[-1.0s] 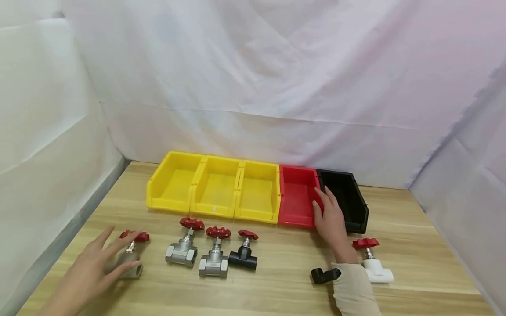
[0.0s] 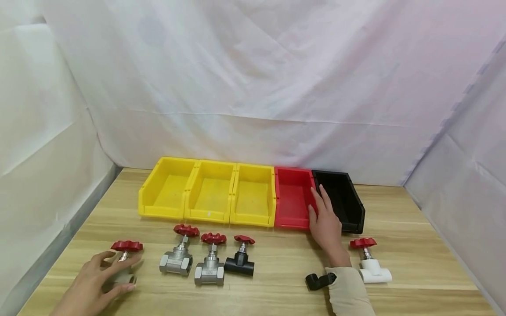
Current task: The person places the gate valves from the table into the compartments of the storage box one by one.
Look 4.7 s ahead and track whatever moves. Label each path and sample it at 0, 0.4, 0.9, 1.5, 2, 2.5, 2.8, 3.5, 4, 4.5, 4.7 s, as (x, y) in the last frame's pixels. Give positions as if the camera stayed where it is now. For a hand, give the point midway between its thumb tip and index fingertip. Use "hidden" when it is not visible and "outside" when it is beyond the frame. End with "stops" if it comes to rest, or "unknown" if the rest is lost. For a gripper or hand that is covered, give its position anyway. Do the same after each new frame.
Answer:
beige plastic gate valve with red handwheel: (122, 264) (122, 265) (123, 265) (127, 263) (124, 254) (133, 236) (141, 227) (150, 209) (155, 199) (161, 190) (164, 187)
left hand: (137, 276) (137, 283) (134, 288) (137, 285) (135, 273) (141, 254) (149, 244) (156, 228) (162, 216) (169, 204) (172, 201)

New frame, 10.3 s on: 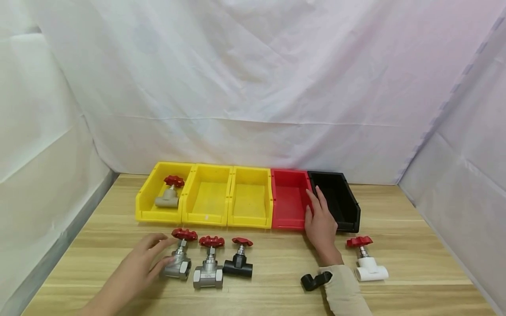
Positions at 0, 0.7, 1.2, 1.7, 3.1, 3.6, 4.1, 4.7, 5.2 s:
silver metal gate valve with red handwheel: (179, 255) (179, 255) (179, 256) (179, 255) (179, 255) (178, 255) (180, 253) (182, 250) (184, 244)
left hand: (174, 252) (183, 266) (185, 271) (189, 271) (190, 272) (190, 271) (190, 270) (191, 266) (193, 260)

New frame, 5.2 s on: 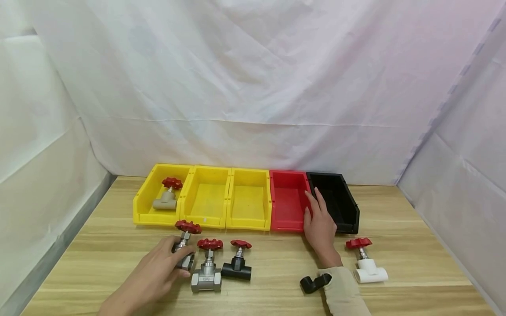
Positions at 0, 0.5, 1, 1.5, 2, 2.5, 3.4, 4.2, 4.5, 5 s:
silver metal gate valve with red handwheel: (182, 247) (184, 235) (188, 223) (191, 211) (198, 201) (205, 193) (208, 194) (209, 196) stops
left hand: (191, 263) (196, 251) (197, 239) (201, 227) (208, 216) (215, 208) (218, 206) stops

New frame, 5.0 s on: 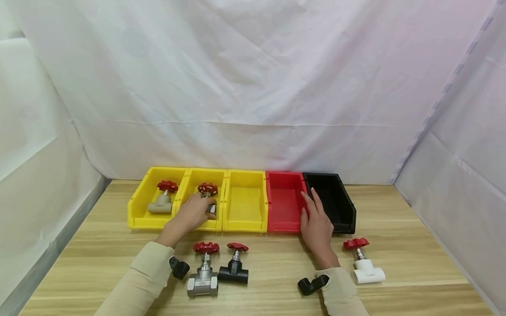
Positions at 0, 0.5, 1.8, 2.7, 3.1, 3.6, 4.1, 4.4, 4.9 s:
left hand: (216, 212) (216, 212) (209, 224) (207, 242) (208, 257) (215, 275) (215, 284) (216, 288) (217, 288)

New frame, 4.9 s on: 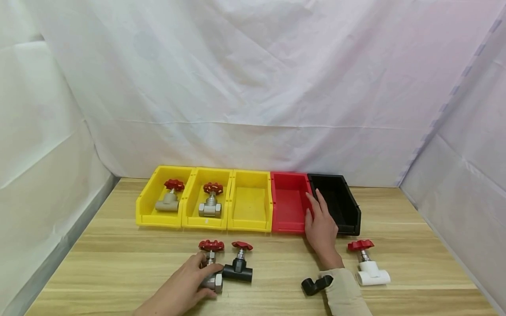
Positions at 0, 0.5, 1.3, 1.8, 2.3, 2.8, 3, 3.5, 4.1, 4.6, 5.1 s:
silver metal gate valve with red handwheel: (210, 268) (209, 267) (209, 267) (209, 268) (209, 264) (212, 261) (215, 262) (223, 257) (235, 236) (245, 219) (248, 207)
left hand: (222, 286) (222, 285) (220, 284) (220, 283) (219, 280) (223, 278) (226, 279) (234, 275) (246, 251) (254, 231) (258, 218)

